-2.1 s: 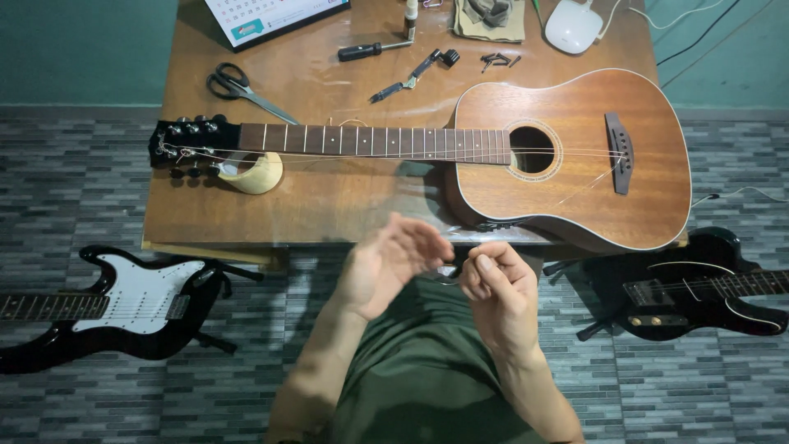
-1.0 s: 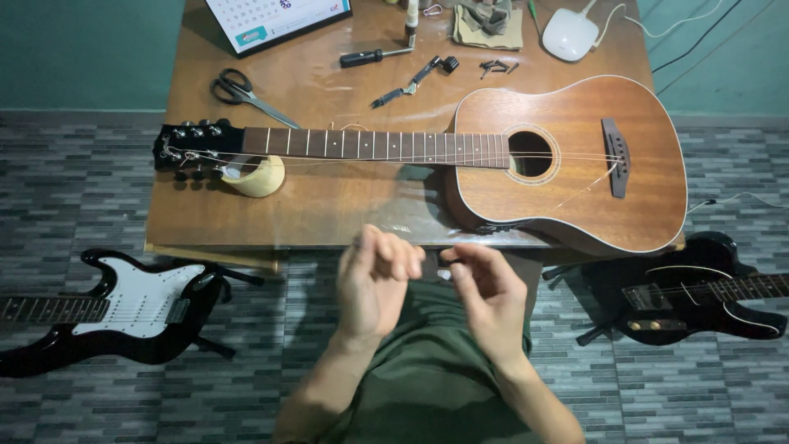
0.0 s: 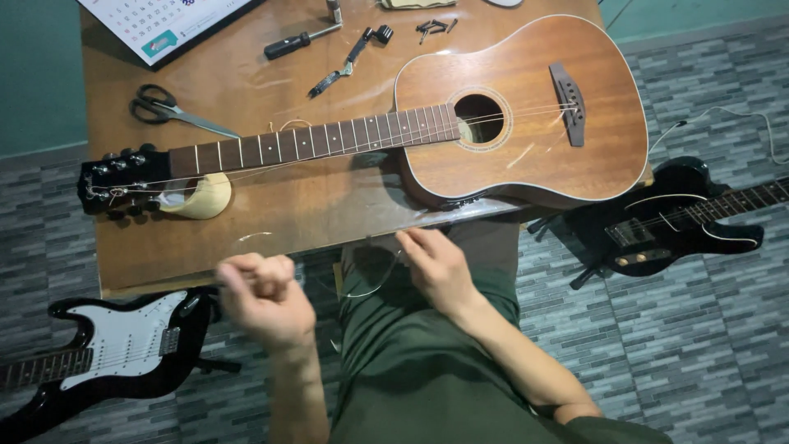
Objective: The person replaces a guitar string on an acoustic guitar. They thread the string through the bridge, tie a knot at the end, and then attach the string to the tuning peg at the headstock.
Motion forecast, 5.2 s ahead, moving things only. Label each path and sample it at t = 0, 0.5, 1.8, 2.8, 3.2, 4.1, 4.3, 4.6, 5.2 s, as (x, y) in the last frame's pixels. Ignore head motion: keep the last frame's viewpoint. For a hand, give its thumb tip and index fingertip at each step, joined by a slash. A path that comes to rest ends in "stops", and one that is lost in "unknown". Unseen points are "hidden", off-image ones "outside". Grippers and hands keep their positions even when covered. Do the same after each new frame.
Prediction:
thin metal guitar string: (357, 291) (390, 238) (490, 210) (458, 208) (454, 211) (442, 223) (434, 225) (428, 229) (426, 228)
left hand: (223, 270)/(255, 267) (265, 250)/(297, 256) (422, 223)/(421, 200) (411, 218)/(424, 224) (408, 210)/(420, 205) (402, 218)/(409, 224) (399, 215)/(399, 201) (400, 225)/(395, 211) (405, 228)/(402, 218)
right hand: (422, 236)/(411, 229) (474, 215)/(466, 207) (609, 209)/(604, 205) (534, 186)/(531, 184) (551, 191)/(547, 182) (443, 235)/(445, 222) (443, 232)/(437, 224) (447, 237)/(438, 233) (446, 232)/(439, 225)

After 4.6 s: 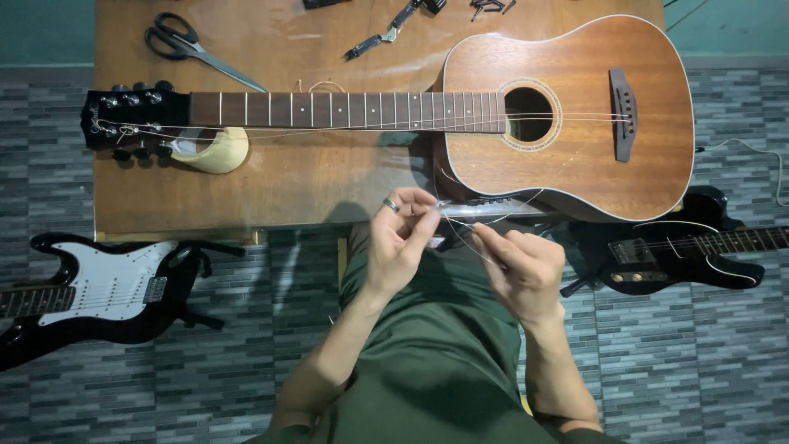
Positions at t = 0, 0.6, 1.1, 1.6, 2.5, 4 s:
thin metal guitar string: (466, 226) (468, 224) (460, 242) (470, 252) (546, 350) (433, 272)
left hand: (438, 216)/(434, 200) (445, 221)/(446, 211) (450, 217)/(459, 208) (461, 233)/(473, 236) (520, 433)/(529, 342) (330, 240)/(339, 250)
right hand: (485, 236)/(476, 231) (486, 232)/(480, 224) (483, 227)/(477, 219) (488, 224)/(480, 216) (590, 357)/(575, 321) (562, 334)/(542, 329)

